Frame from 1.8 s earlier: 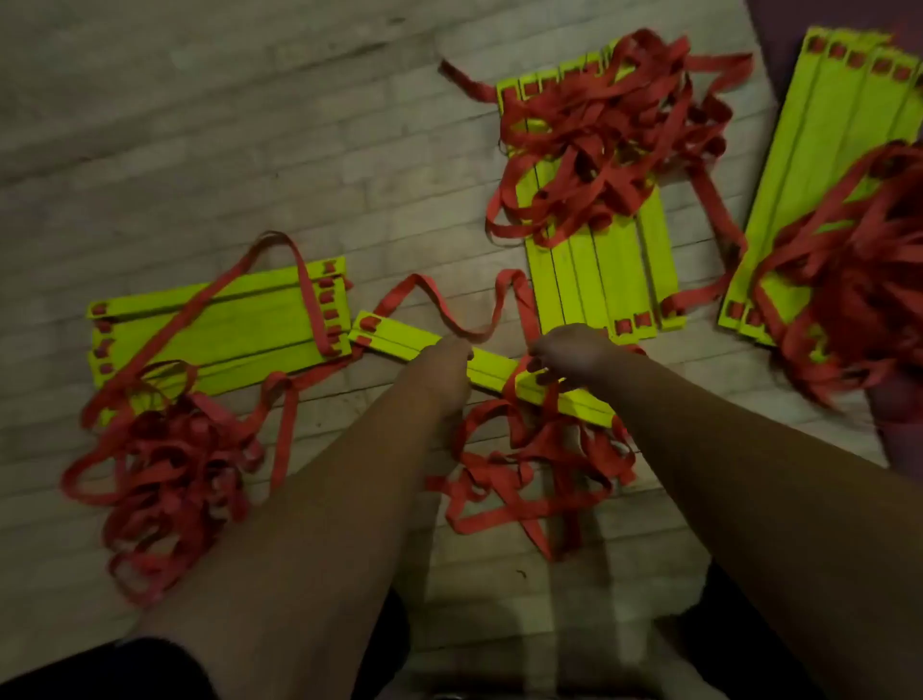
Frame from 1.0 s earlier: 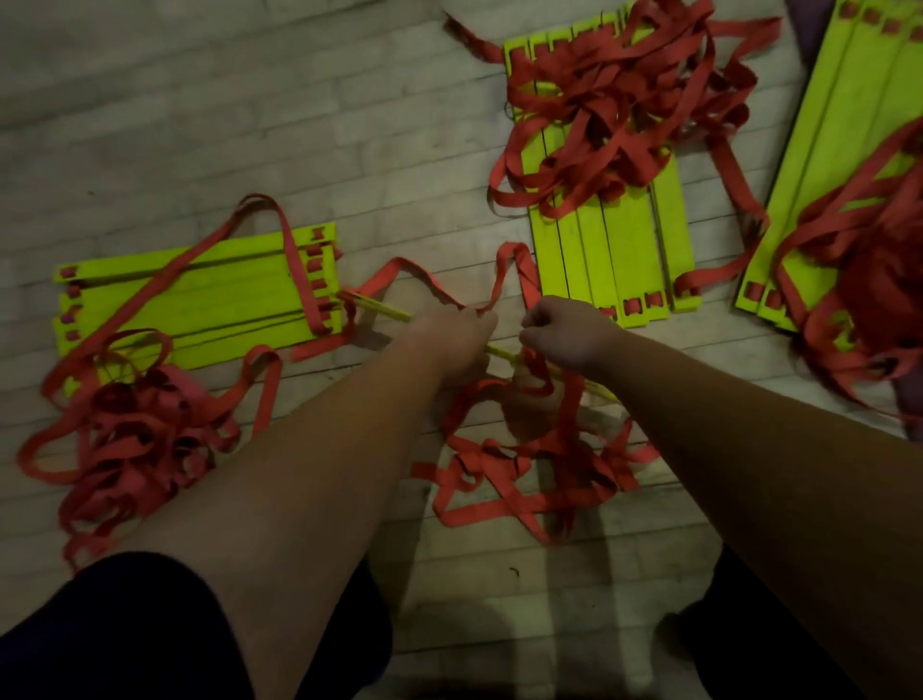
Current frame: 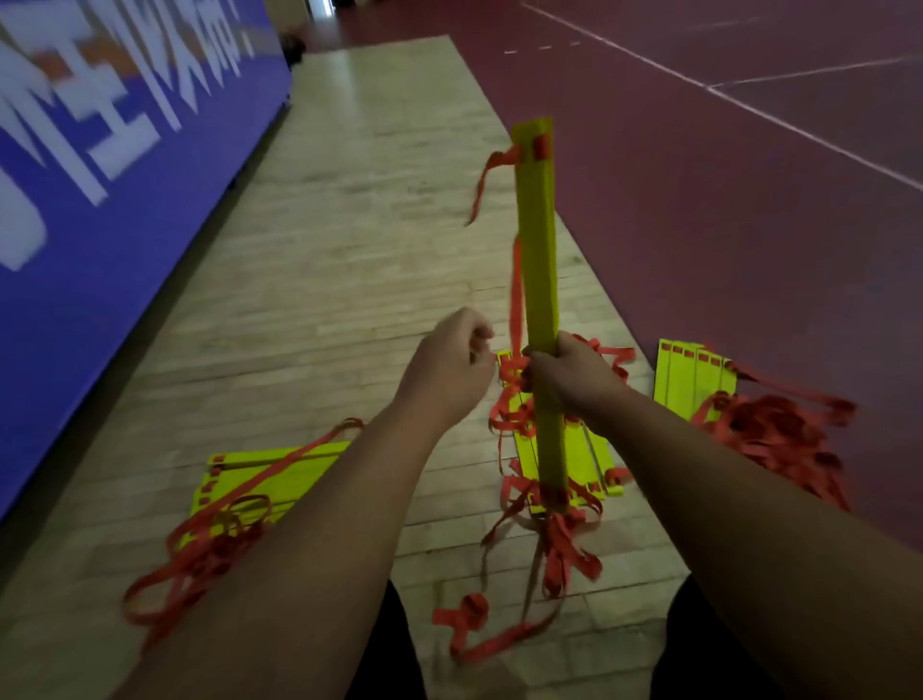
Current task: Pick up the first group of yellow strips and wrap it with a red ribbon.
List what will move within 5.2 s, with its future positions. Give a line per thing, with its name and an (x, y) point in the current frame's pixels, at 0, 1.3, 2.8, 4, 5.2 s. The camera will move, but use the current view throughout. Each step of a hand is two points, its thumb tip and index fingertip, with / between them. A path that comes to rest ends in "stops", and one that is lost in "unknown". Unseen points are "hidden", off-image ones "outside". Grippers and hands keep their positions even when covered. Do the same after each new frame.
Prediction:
stack of yellow strips with red ribbon: (544, 332) (619, 349) (551, 393) (606, 402) (630, 425)
left hand: (487, 351)/(492, 336) (580, 473)/(574, 472) (440, 299)/(439, 332) (471, 363)/(469, 377) (477, 419)/(478, 406)
right hand: (535, 355)/(529, 355) (602, 330)/(592, 330) (547, 411)/(532, 414) (582, 375)/(574, 385) (602, 394)/(613, 407)

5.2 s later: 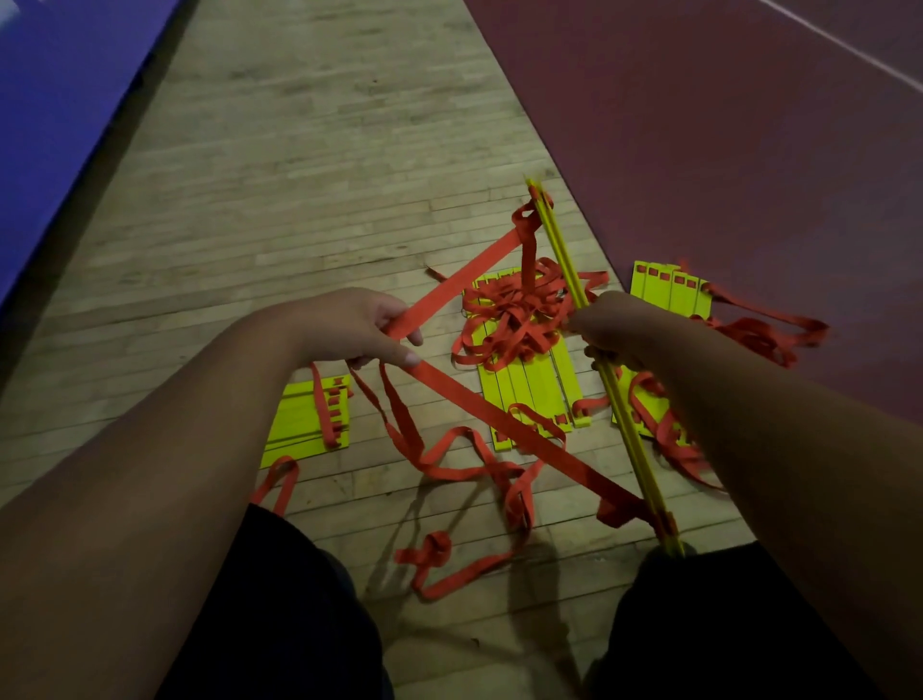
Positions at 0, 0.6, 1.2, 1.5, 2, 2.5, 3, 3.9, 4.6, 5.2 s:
stack of yellow strips with red ribbon: (601, 361) (599, 359) (563, 367) (571, 332) (554, 360) (569, 351) (562, 362) (535, 366) (538, 360) (547, 350)
left hand: (420, 360)/(421, 344) (431, 353)/(425, 347) (432, 350)/(426, 345) (448, 350)/(442, 341) (452, 356)/(449, 344) (459, 361)/(454, 348) (456, 365)/(455, 351) (458, 366)/(455, 353) (441, 378)/(446, 374) (462, 340)/(459, 355)
right hand: (571, 325)/(582, 339) (549, 326)/(559, 310) (533, 333)/(547, 344) (543, 316)/(538, 327) (521, 334)/(528, 331) (534, 318)/(532, 328) (523, 342)/(526, 326) (500, 350)/(510, 352) (513, 343)/(516, 354) (500, 320)/(507, 308)

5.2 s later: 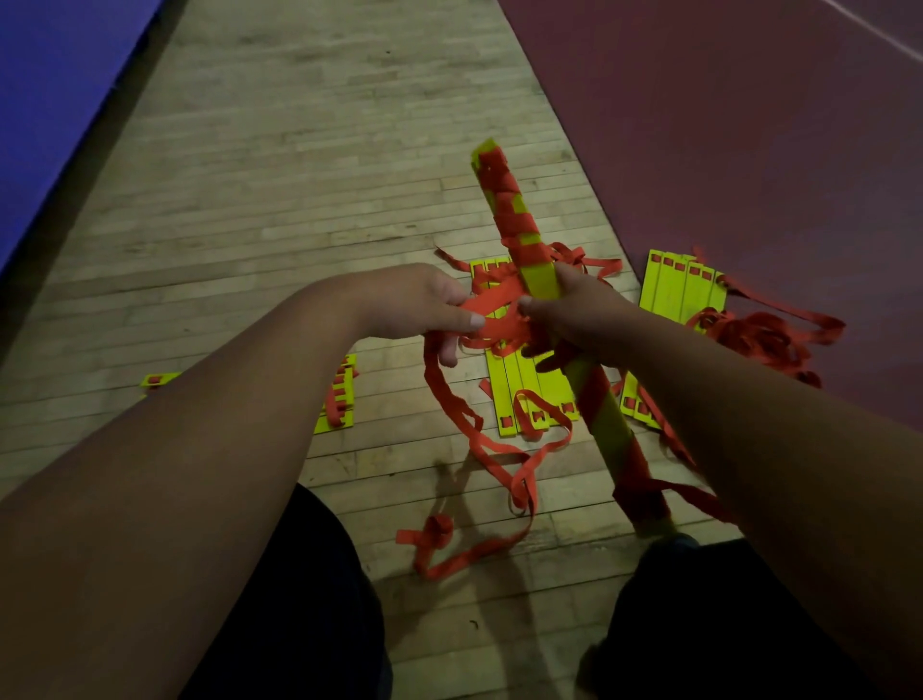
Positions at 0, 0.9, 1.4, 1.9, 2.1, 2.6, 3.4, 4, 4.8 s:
stack of yellow strips with red ribbon: (565, 335) (544, 351) (543, 318) (528, 310) (517, 314) (541, 312) (541, 318) (520, 313) (503, 295)
left hand: (479, 320)/(474, 336) (466, 300)/(472, 309) (454, 309)/(473, 302) (468, 288)/(466, 300) (469, 287)/(466, 300) (479, 293)/(473, 310) (479, 281)/(482, 295) (477, 268)/(472, 280) (480, 245)/(480, 277)
right hand: (517, 302)/(523, 290) (504, 325)/(504, 325) (512, 317)/(511, 311) (500, 306)/(498, 312) (494, 319)/(496, 323) (519, 337)/(508, 317) (521, 318)/(505, 295) (484, 327)/(499, 318) (477, 304)/(489, 296)

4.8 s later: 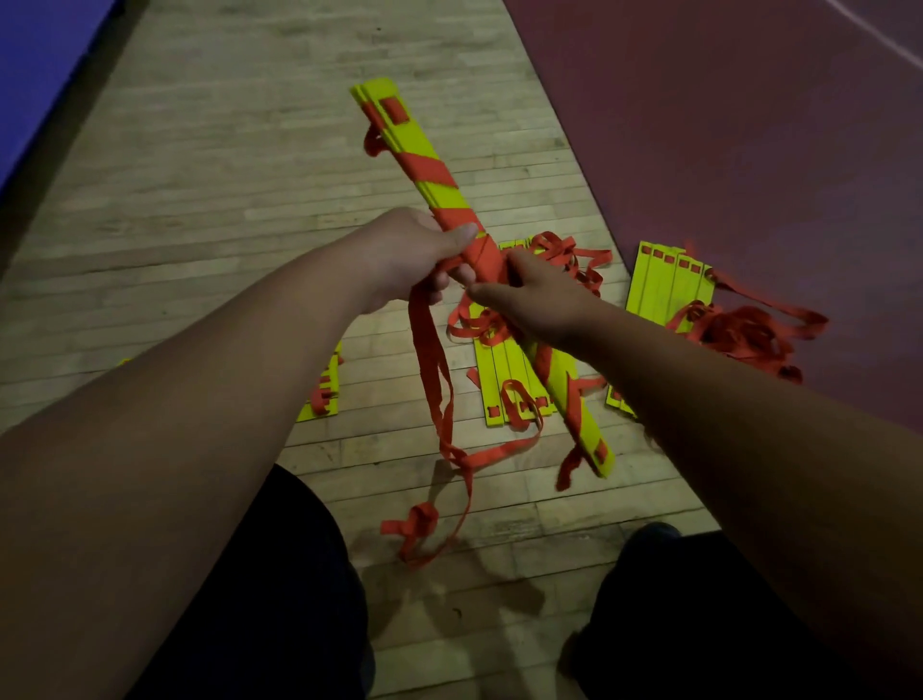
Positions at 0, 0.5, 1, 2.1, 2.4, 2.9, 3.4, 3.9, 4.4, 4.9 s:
stack of yellow strips with red ribbon: (493, 281) (517, 305) (521, 311) (519, 315) (508, 312) (524, 313) (519, 329) (527, 333) (528, 334) (533, 357)
left hand: (470, 229)/(470, 262) (490, 211)/(472, 277) (477, 221)/(464, 266) (463, 215)/(459, 265) (458, 222)/(454, 257) (474, 199)/(469, 251) (464, 205)/(452, 242) (474, 203)/(472, 245) (457, 213)/(455, 238) (460, 252)/(470, 268)
right hand: (467, 290)/(479, 283) (487, 303)/(484, 291) (477, 309)/(474, 312) (472, 273)/(475, 304) (464, 289)/(486, 312) (480, 298)/(475, 294) (460, 290)/(472, 309) (469, 275)/(475, 312) (458, 287)/(470, 311) (463, 308)/(479, 329)

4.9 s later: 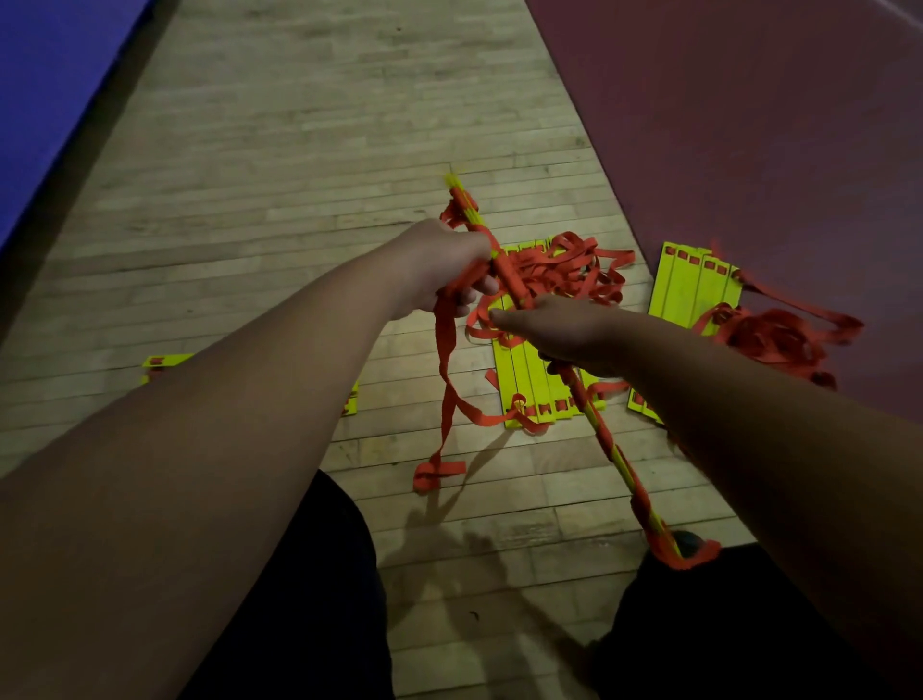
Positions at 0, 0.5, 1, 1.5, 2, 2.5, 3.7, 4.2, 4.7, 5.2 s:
stack of yellow strips with red ribbon: (560, 361) (555, 350) (561, 354) (555, 340) (558, 338) (547, 346) (563, 356) (576, 358) (572, 355) (581, 375)
left hand: (486, 254)/(496, 270) (483, 227)/(479, 242) (487, 249)/(492, 267) (488, 222)/(478, 245) (485, 231)/(479, 247) (484, 239)/(483, 256) (478, 234)/(472, 246) (498, 218)/(485, 266) (487, 241)/(475, 259) (507, 222)/(493, 263)
right hand: (488, 310)/(503, 332) (491, 304)/(494, 312) (483, 278)/(506, 297) (491, 294)/(502, 305) (495, 304)/(511, 316) (491, 291)/(499, 311) (491, 296)/(501, 292) (502, 304)/(505, 286) (495, 293)/(508, 276) (518, 320)/(507, 300)

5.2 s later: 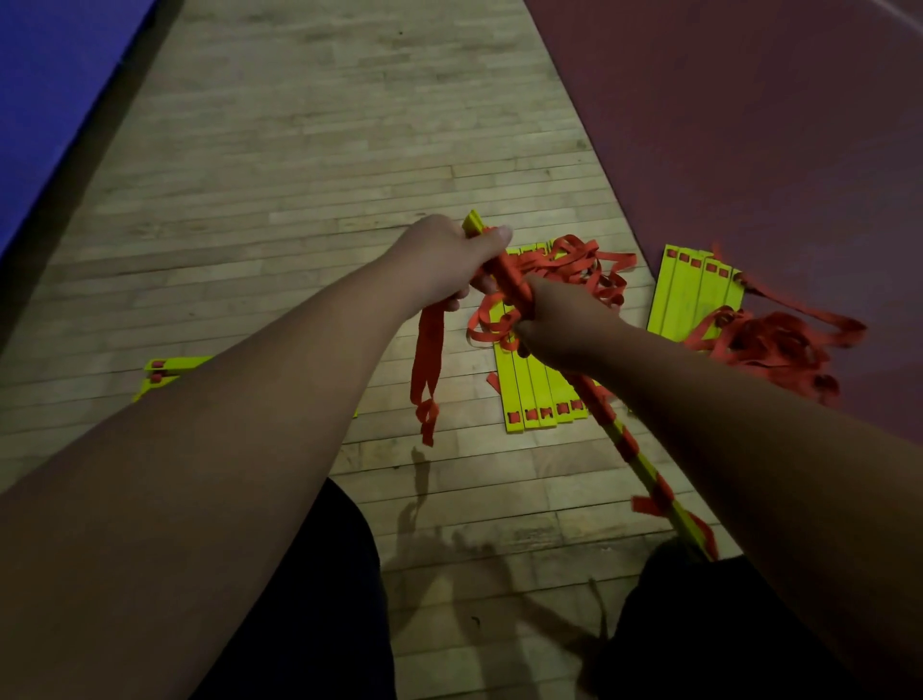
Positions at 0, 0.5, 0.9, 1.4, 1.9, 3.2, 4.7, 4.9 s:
stack of yellow strips with red ribbon: (583, 380) (555, 359) (580, 390) (560, 376) (586, 375) (548, 380) (536, 339) (527, 330)
left hand: (508, 226)/(494, 267) (475, 214)/(475, 236) (502, 211)/(496, 261) (468, 224)/(468, 248) (477, 209)/(471, 249) (435, 188)/(437, 195) (460, 212)/(457, 260) (432, 170)/(435, 226)
right hand: (519, 324)/(508, 304) (488, 298)/(499, 276) (510, 325)/(505, 281) (484, 298)/(498, 305) (511, 315)/(501, 281) (488, 316)/(478, 325) (479, 328)/(492, 334) (488, 284)/(479, 319)

